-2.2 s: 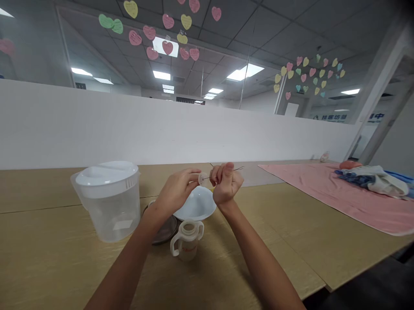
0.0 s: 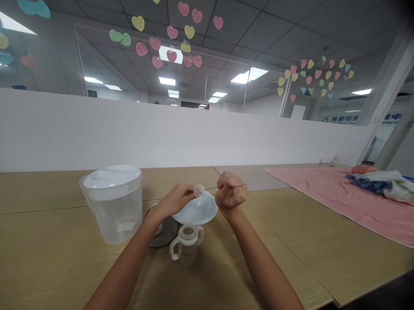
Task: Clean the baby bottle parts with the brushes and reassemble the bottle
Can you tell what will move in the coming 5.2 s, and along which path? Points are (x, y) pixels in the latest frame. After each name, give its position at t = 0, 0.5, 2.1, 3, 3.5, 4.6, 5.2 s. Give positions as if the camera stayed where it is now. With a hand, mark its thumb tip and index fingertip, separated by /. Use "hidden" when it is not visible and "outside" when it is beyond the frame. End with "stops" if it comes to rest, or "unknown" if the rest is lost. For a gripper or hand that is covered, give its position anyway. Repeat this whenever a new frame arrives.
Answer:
thin wire straw brush: hidden hidden hidden (203, 182) (202, 174) (195, 179) (185, 189)
weighted bottle straw with round disc: (199, 190) (193, 185) (193, 190) (203, 189) (195, 178) (196, 184) (190, 178)
left hand: (197, 193)/(196, 202) (192, 188)/(189, 196) (191, 193)/(191, 200) (203, 193)/(206, 200) (197, 183)/(198, 187) (199, 187)/(199, 196) (195, 180)/(197, 187)
right hand: (230, 184)/(220, 191) (220, 192)/(213, 200) (210, 198)/(205, 207) (218, 168)/(201, 169) (202, 167)/(189, 172) (203, 168)/(201, 156) (196, 173)/(189, 175)

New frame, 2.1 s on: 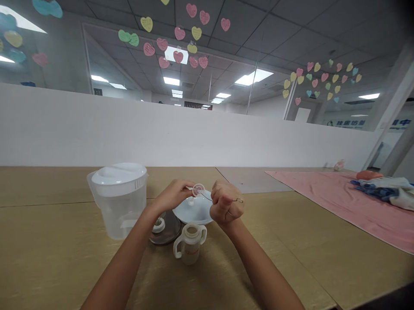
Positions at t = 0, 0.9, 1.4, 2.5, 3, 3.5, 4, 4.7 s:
thin wire straw brush: (211, 198) (218, 181) (212, 174) (205, 179) (194, 188) (195, 191) (235, 172) (246, 172)
weighted bottle straw with round disc: (198, 189) (208, 190) (200, 178) (201, 184) (195, 178) (197, 178) (212, 180) (197, 194)
left hand: (196, 193)/(196, 200) (208, 193)/(211, 200) (202, 183)/(203, 187) (204, 187)/(203, 196) (200, 180)/(202, 188) (202, 180)/(202, 188) (212, 185)/(215, 190) (197, 194)/(197, 200)
right hand: (217, 198)/(210, 207) (224, 169)/(207, 169) (207, 168)/(194, 172) (209, 168)/(207, 157) (201, 173)/(194, 175) (202, 174)/(200, 175) (252, 154)/(246, 157) (272, 150)/(270, 155)

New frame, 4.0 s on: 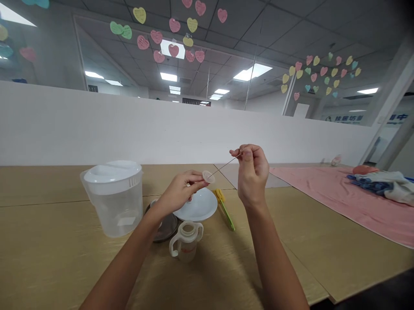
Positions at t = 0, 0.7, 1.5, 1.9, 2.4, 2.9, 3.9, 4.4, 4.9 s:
thin wire straw brush: (223, 167) (238, 169) (203, 204) (198, 204) stops
weighted bottle straw with round disc: (208, 177) (194, 190) (192, 200) (191, 204) (191, 184) (167, 199) (182, 225) (180, 230) hidden
left hand: (207, 182)/(211, 186) (193, 191)/(193, 197) unknown
right hand: (247, 149)/(241, 153) (268, 146)/(266, 150) (222, 197)/(221, 201) (220, 197)/(218, 202) (220, 202)/(218, 206) (217, 206)/(216, 208) stops

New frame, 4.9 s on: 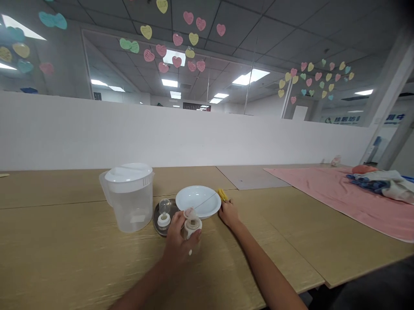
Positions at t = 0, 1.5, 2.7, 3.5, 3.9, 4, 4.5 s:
white bottle collar with nipple: (164, 220) (178, 208) (185, 216) (190, 224) (187, 226) stops
right hand: (220, 206)/(219, 207) (224, 197)/(222, 193) (193, 233)/(188, 233) (197, 227)/(190, 220) (196, 230)/(188, 222) stops

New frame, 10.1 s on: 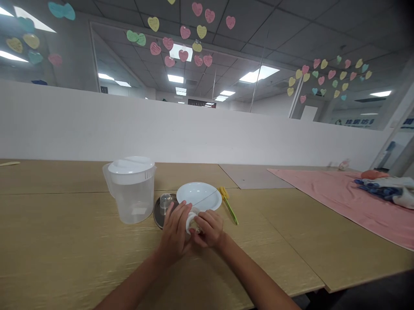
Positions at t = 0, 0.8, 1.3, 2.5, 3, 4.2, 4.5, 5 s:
white bottle collar with nipple: (192, 222) (192, 226) (191, 227) (192, 220) (190, 218) (190, 221) (193, 219) (197, 206)
left hand: (191, 229)/(191, 209) (194, 229)/(195, 216) (195, 233)/(195, 218) (190, 225)/(192, 210) (192, 225)/(194, 210) (191, 229)/(188, 219) (189, 229)/(192, 214) (193, 224)/(184, 200)
right hand: (194, 228)/(193, 223) (195, 225)/(197, 230) (196, 228)/(198, 230) (190, 229)/(192, 217) (199, 223)/(194, 216) (197, 223)/(194, 219) (200, 221)/(197, 220) (208, 211)/(207, 203)

